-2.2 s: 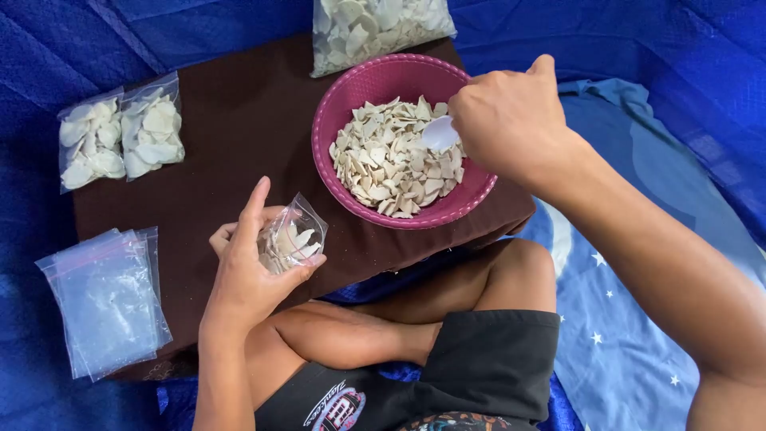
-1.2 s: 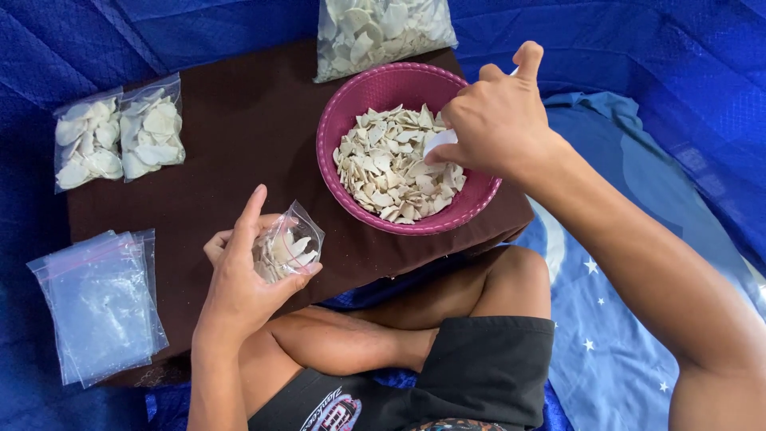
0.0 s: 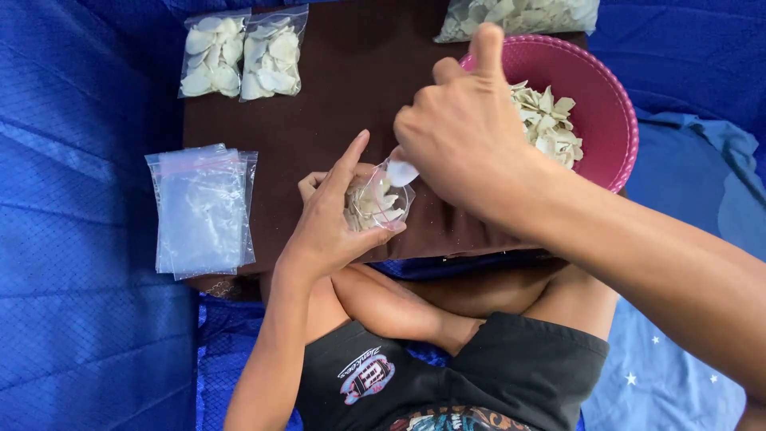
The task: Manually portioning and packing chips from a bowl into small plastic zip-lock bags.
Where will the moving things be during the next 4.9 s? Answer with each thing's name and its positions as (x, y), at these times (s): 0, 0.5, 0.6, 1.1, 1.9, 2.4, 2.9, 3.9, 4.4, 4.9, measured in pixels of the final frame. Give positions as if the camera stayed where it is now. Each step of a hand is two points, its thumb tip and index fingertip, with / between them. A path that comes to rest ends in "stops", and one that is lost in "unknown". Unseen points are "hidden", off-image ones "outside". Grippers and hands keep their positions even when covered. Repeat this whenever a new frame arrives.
white plastic spoon: (403, 171) (606, 116) (604, 113) (510, 142) (531, 127) (559, 100) (539, 113) (495, 143) (404, 167) (528, 152)
small zip-lock bag of chips: (377, 201) (383, 198) (385, 199) (391, 205) (392, 205) (389, 205) (388, 206) (387, 197) (385, 195) (364, 184)
left hand: (396, 236)/(367, 139) (397, 235)/(374, 140) (398, 232)/(375, 140) (405, 239)/(385, 147) (405, 240)/(385, 149) (403, 240)/(382, 148) (403, 241)/(382, 148) (400, 230)/(377, 137) (406, 227)/(371, 131) (390, 209)/(340, 120)
right hand: (405, 141)/(440, 129) (649, 98)/(656, 114) (652, 103)/(649, 113) (557, 136)/(538, 132) (561, 122)/(565, 130) (593, 101)/(597, 110) (515, 102)/(572, 105) (470, 158)/(514, 131) (425, 131)/(433, 130) (534, 115)/(538, 115)

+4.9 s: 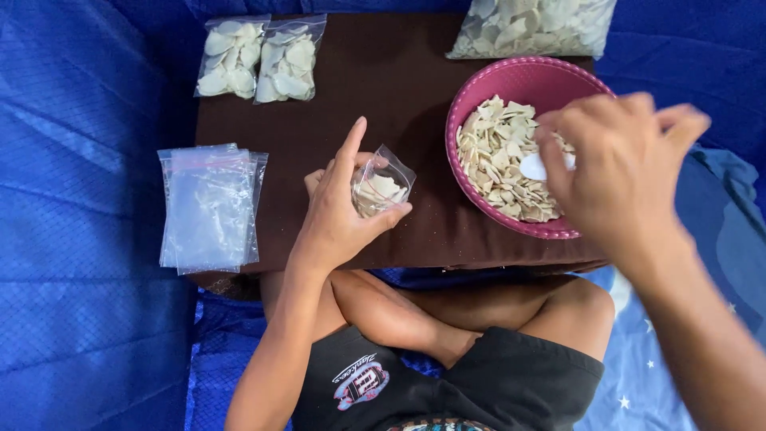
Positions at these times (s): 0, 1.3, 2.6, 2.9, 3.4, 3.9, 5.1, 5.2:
white plastic spoon: (541, 165) (579, 158) stops
small zip-lock bag of chips: (381, 187) (323, 171) (340, 188) (345, 176) (345, 160) (311, 170) (348, 187) (347, 187)
left hand: (404, 213)/(362, 124) (293, 160)/(302, 156) (312, 156)/(315, 148) (338, 175)/(315, 141) (337, 180)/(308, 136) (284, 166)/(256, 140) (348, 198)/(331, 153) (366, 208)/(349, 172)
right hand: (549, 129)/(554, 129) (325, 161)/(332, 105) (333, 158)/(331, 147) (348, 141)/(349, 127) (367, 122)/(368, 119) (355, 162)/(355, 166) (383, 187)/(388, 152) (386, 184)/(391, 150)

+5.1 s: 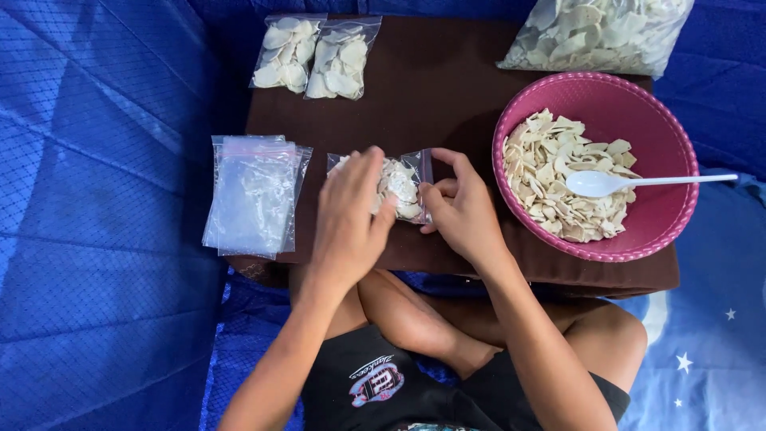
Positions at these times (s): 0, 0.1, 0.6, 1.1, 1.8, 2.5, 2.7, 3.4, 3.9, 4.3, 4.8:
white plastic spoon: (640, 182) (640, 182) (640, 182) (601, 176) (598, 217) (621, 178) (631, 162) (597, 169) (592, 184) (672, 154) (614, 190)
small zip-lock bag of chips: (393, 187) (390, 187) (399, 187) (419, 190) (425, 199) (425, 201) stops
left hand: (392, 198)/(381, 151) (408, 209)/(395, 172) (417, 231)/(420, 134) (431, 226)/(441, 135) (432, 235)/(440, 144) (435, 238)/(438, 145) (436, 238)/(437, 146) (437, 239)/(440, 147) (434, 238)/(439, 145) (435, 239)/(436, 147) (434, 242)/(433, 149)
right hand: (427, 190)/(434, 156) (431, 187)/(437, 155) (450, 191)/(445, 168) (625, 176)/(606, 148) (646, 220)/(633, 226) (621, 144)/(621, 151) (691, 159)/(683, 157) (632, 167)/(625, 170) (611, 174)/(604, 183) (724, 138)/(723, 151) (667, 180)/(657, 192)

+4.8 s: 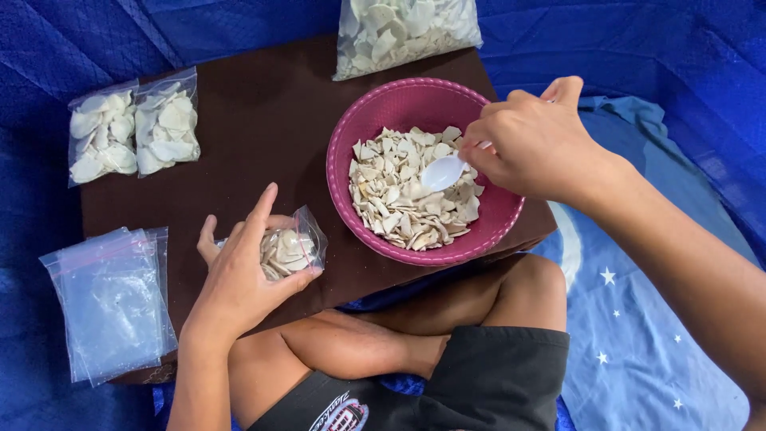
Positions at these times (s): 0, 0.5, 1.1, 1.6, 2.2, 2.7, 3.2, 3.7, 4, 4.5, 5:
white plastic spoon: (452, 166) (475, 114) (455, 144) (452, 144) (453, 144) (453, 158) (461, 141) (459, 128) (367, 163) (292, 199) (483, 161)
left hand: (313, 279)/(273, 191) (314, 280)/(274, 193) (315, 280)/(275, 193) (315, 279)/(275, 194) (315, 279)/(276, 194) (314, 281)/(273, 193) (313, 279)/(272, 193) (311, 279)/(271, 193) (309, 274)/(263, 187) (308, 271)/(250, 184) (309, 273)/(260, 188)
right hand: (481, 148)/(481, 159) (500, 94)/(505, 100) (454, 142)/(478, 127) (437, 157)/(468, 127) (440, 153)/(461, 121) (456, 140)/(475, 142) (445, 160)/(473, 120) (439, 153)/(477, 119) (347, 194)/(384, 149) (305, 154)/(326, 160) (500, 132)/(512, 141)

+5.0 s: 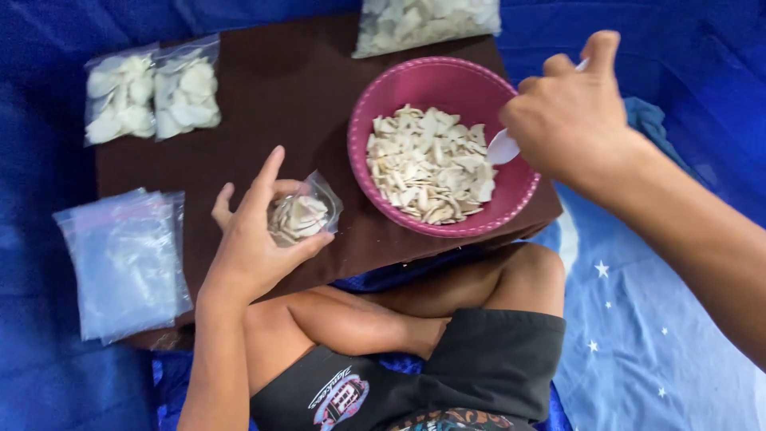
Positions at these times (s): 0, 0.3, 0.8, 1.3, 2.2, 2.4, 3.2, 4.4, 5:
white plastic spoon: (505, 145) (483, 184) (478, 188) (472, 148) (486, 133) (484, 153) (508, 136) stops
small zip-lock bag of chips: (302, 214) (306, 216) (305, 217) (305, 216) (285, 210) (277, 213) (245, 206) (253, 207) (258, 206)
left hand: (325, 244)/(283, 155) (328, 246)/(288, 157) (328, 248)/(288, 157) (326, 247)/(286, 156) (311, 231)/(255, 151) (306, 220)/(246, 148) (231, 196)/(176, 153) (250, 205)/(182, 158) (238, 202)/(169, 155)
right hand: (525, 116)/(536, 126) (503, 157)/(516, 166) (468, 207)/(502, 171) (451, 182)/(488, 133) (488, 105)/(521, 124) (466, 109)/(475, 100) (253, 172)/(243, 162) (249, 177)/(252, 156) (256, 176)/(261, 158)

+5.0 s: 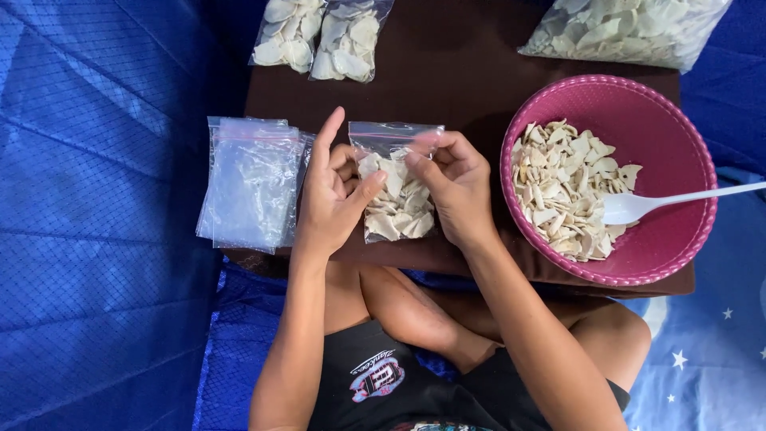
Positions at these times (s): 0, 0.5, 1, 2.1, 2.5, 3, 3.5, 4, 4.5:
small zip-lock bag of chips: (396, 186) (387, 174) (396, 178) (389, 198) (389, 206) (391, 189) (405, 173) (412, 168) (442, 205)
left hand: (384, 177)/(338, 111) (379, 180)/(373, 142) (389, 183)/(381, 147) (377, 191)/(376, 168) (373, 191)/(375, 171) (370, 167)/(370, 145) (336, 60)/(332, 54) (392, 151)/(360, 113) (469, 245)/(442, 131)
right hand: (406, 157)/(417, 141) (402, 153)/(401, 149) (413, 163)/(411, 153) (421, 179)/(413, 166) (417, 186)/(407, 179) (428, 167)/(412, 167) (449, 150)/(434, 157) (449, 149)/(440, 151) (553, 263)/(533, 222)

